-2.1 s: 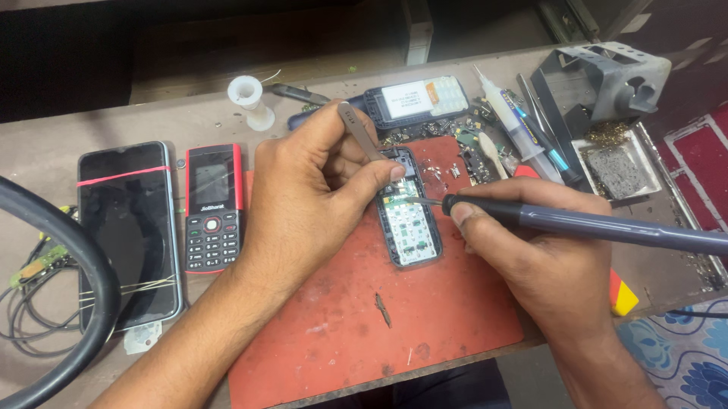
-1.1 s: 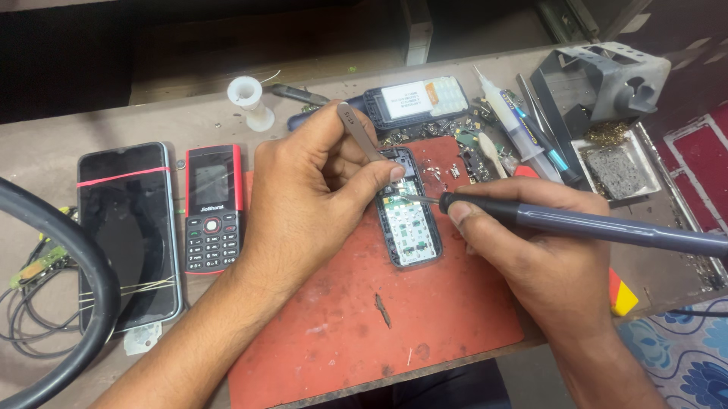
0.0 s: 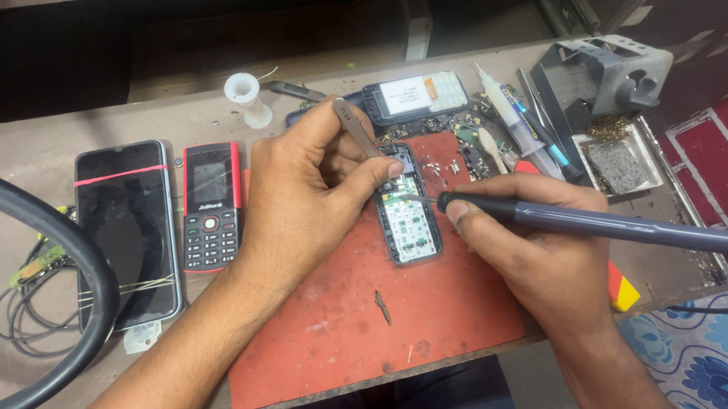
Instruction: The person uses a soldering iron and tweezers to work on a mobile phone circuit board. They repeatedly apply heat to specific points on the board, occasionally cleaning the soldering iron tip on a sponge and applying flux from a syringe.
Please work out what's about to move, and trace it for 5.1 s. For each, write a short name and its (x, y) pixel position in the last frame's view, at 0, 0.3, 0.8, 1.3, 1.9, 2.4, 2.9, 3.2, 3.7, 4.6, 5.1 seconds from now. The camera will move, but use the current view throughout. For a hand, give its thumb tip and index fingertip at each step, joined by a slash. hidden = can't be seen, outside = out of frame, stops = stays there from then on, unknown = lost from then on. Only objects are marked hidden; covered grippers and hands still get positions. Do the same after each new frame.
grey-blue soldering iron: (565, 220) (564, 220) (561, 221) (561, 220) (560, 221) (563, 222) (563, 221) (563, 222) (613, 220) outside outside
flat metal tweezers: (359, 134) (359, 134) (359, 133) (359, 133) (359, 134) (357, 134) (358, 134) (357, 134) (357, 136) (357, 132) (496, 107)
left hand: (393, 160)/(381, 142) (394, 161)/(380, 142) (395, 158)/(378, 146) (393, 161)/(377, 144) (393, 160)/(377, 146) (392, 160)/(375, 145) (393, 159)/(376, 148) (392, 160)/(375, 149) (389, 162)/(372, 151) (397, 146)/(379, 135) (563, 96)/(634, 29)
right hand: (458, 209)/(457, 191) (458, 209)/(458, 190) (456, 210)/(453, 192) (455, 208)/(454, 191) (453, 211)/(452, 191) (456, 210)/(454, 191) (459, 209)/(456, 194) (461, 209)/(457, 197) (529, 193)/(515, 177) outside (647, 137)/(664, 123)

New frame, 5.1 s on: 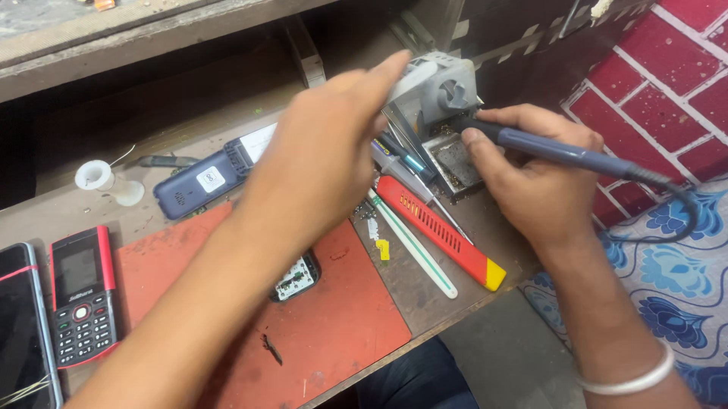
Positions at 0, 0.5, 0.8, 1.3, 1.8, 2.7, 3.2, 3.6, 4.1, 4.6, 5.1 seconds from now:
grey-blue soldering iron: (546, 148) (563, 147) (561, 148) (581, 158) (590, 196) (517, 234) (444, 239) (423, 254) stops
flat metal tweezers: (324, 139) (426, 98) (424, 100) (418, 103) (234, 178) (251, 232) (236, 153) (257, 143) (268, 142) (260, 125) (286, 122)
opened phone body with circuit board: (290, 273) (290, 273) (290, 273) (290, 273) (290, 273) (260, 249) (263, 238) stops
white phone display with orange flex cable: (259, 143) (259, 143) (259, 143) (259, 143) (259, 143) (259, 143) (259, 143) (259, 143) (259, 143) (259, 143) (277, 137)
left hand: (375, 118)/(404, 56) (387, 119)/(428, 72) (390, 119)/(429, 70) (384, 124)/(428, 69) (240, 200)/(228, 191) (274, 273)/(233, 220) (241, 177)/(238, 144) (267, 157)/(248, 142) (270, 158)/(252, 149) (271, 155)/(249, 135) (268, 134)/(297, 110)
right hand: (473, 131)/(484, 116) (487, 130)/(484, 131) (488, 129)/(488, 127) (495, 139)/(494, 137) (571, 173)/(530, 187) (463, 207)/(438, 198) (391, 202)/(379, 173) (362, 215)/(355, 185) (368, 211)/(358, 185) (365, 214)/(354, 188) (365, 213)/(354, 189)

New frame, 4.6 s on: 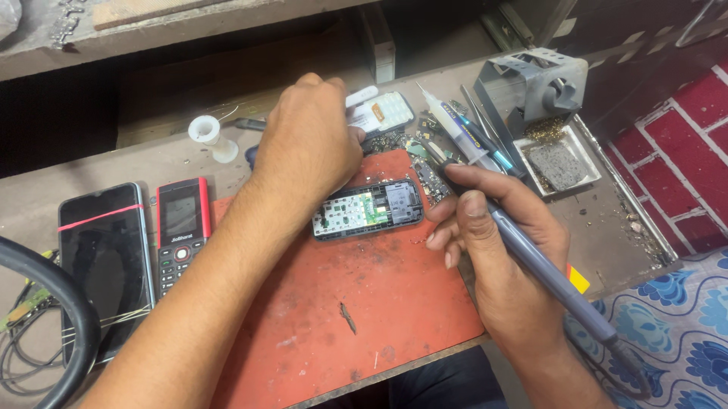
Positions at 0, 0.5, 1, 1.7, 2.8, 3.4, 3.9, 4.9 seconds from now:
grey-blue soldering iron: (521, 244) (520, 244) (520, 241) (507, 236) (474, 220) (448, 221) stops
flat metal tweezers: (350, 100) (378, 100) (373, 70) (368, 173) (335, 220) (354, 220) (355, 219) (358, 224)
white phone display with orange flex cable: (364, 117) (371, 113) (375, 152) (382, 233) (343, 212) (344, 197) stops
left hand: (356, 131)/(337, 109) (359, 109)/(392, 88) (359, 83)/(369, 69) (388, 193)/(392, 135) (355, 234)/(361, 196) (352, 228)/(362, 196) stops
right hand: (469, 198)/(450, 172) (468, 198)/(450, 173) (476, 194)/(454, 169) (411, 224)/(428, 151) (416, 197)/(415, 152) (394, 220)/(386, 170) (397, 226)/(394, 173) (398, 227)/(393, 171)

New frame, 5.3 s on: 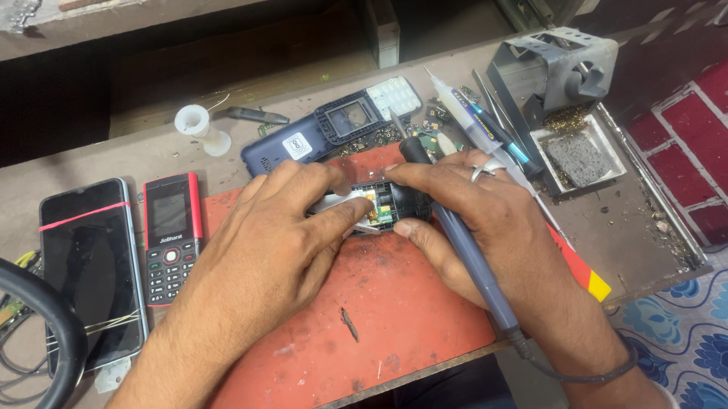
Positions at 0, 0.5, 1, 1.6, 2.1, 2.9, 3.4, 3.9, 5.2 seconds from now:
grey-blue soldering iron: (457, 231) (455, 231) (456, 231) (589, 200) (585, 194) (699, 162) (705, 150) (704, 152) (674, 208)
left hand: (343, 235)/(361, 200) (345, 232)/(361, 199) (344, 232)/(362, 199) (347, 233)/(364, 200) (351, 232)/(365, 201) (347, 241)/(361, 204) (337, 248)/(355, 209) (335, 250)/(353, 208) (346, 241)/(360, 204)
right hand: (400, 233)/(398, 174) (400, 234)/(395, 175) (402, 233)/(396, 174) (511, 178)/(489, 165) (556, 174)/(520, 180) (630, 133)/(638, 124) (596, 122)/(596, 114) (597, 123)/(593, 116) (617, 177)/(577, 166)

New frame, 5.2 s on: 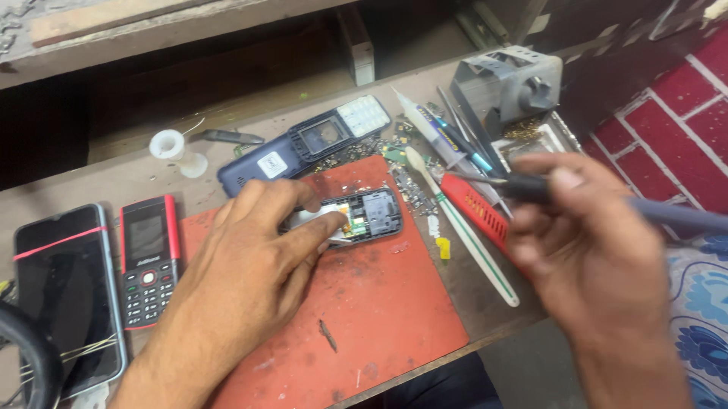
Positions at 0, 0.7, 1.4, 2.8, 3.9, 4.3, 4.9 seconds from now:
grey-blue soldering iron: (620, 206) (504, 240) stops
right hand: (571, 179)/(535, 171) (397, 230)/(397, 207) stops

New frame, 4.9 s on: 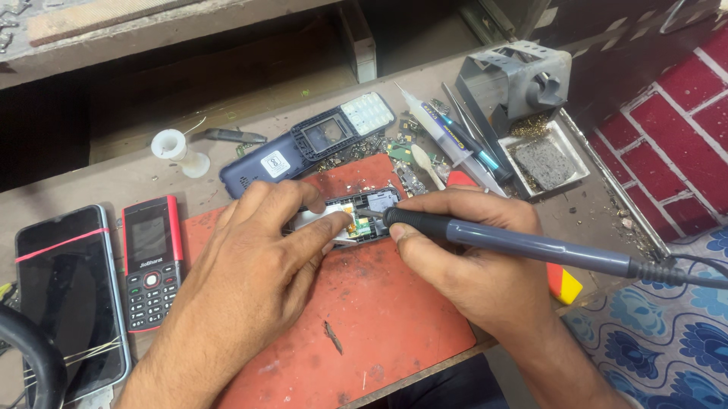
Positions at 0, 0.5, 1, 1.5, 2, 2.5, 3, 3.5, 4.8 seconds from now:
grey-blue soldering iron: (507, 241) (504, 243) (509, 242) (528, 242) (640, 211) (722, 222) (663, 147) (628, 163) (646, 148)
flat metal tweezers: (338, 240) (337, 240) (337, 240) (340, 243) (321, 245) (453, 150) (503, 85) (490, 83) (491, 84)
opened phone body with circuit board: (347, 219) (346, 219) (346, 220) (349, 221) (347, 226) (333, 224) (319, 222) stops
white phone display with orange flex cable: (322, 217) (321, 217) (321, 217) (322, 218) (327, 227) (317, 226) (307, 225) stops
left hand: (329, 253)/(342, 216) (326, 253)/(342, 214) (327, 254)/(344, 218) (325, 256)/(344, 218) (306, 245)/(338, 198) (449, 155)/(467, 124) (488, 92)/(511, 59) (488, 84)/(508, 58) (491, 82)/(510, 59)
right hand: (402, 232)/(400, 210) (399, 235)/(399, 214) (401, 231)/(401, 210) (416, 222)/(415, 198) (601, 187)/(565, 188) (676, 189)/(627, 181) (564, 125)/(573, 111) (548, 142)/(556, 123) (566, 121)/(573, 101)

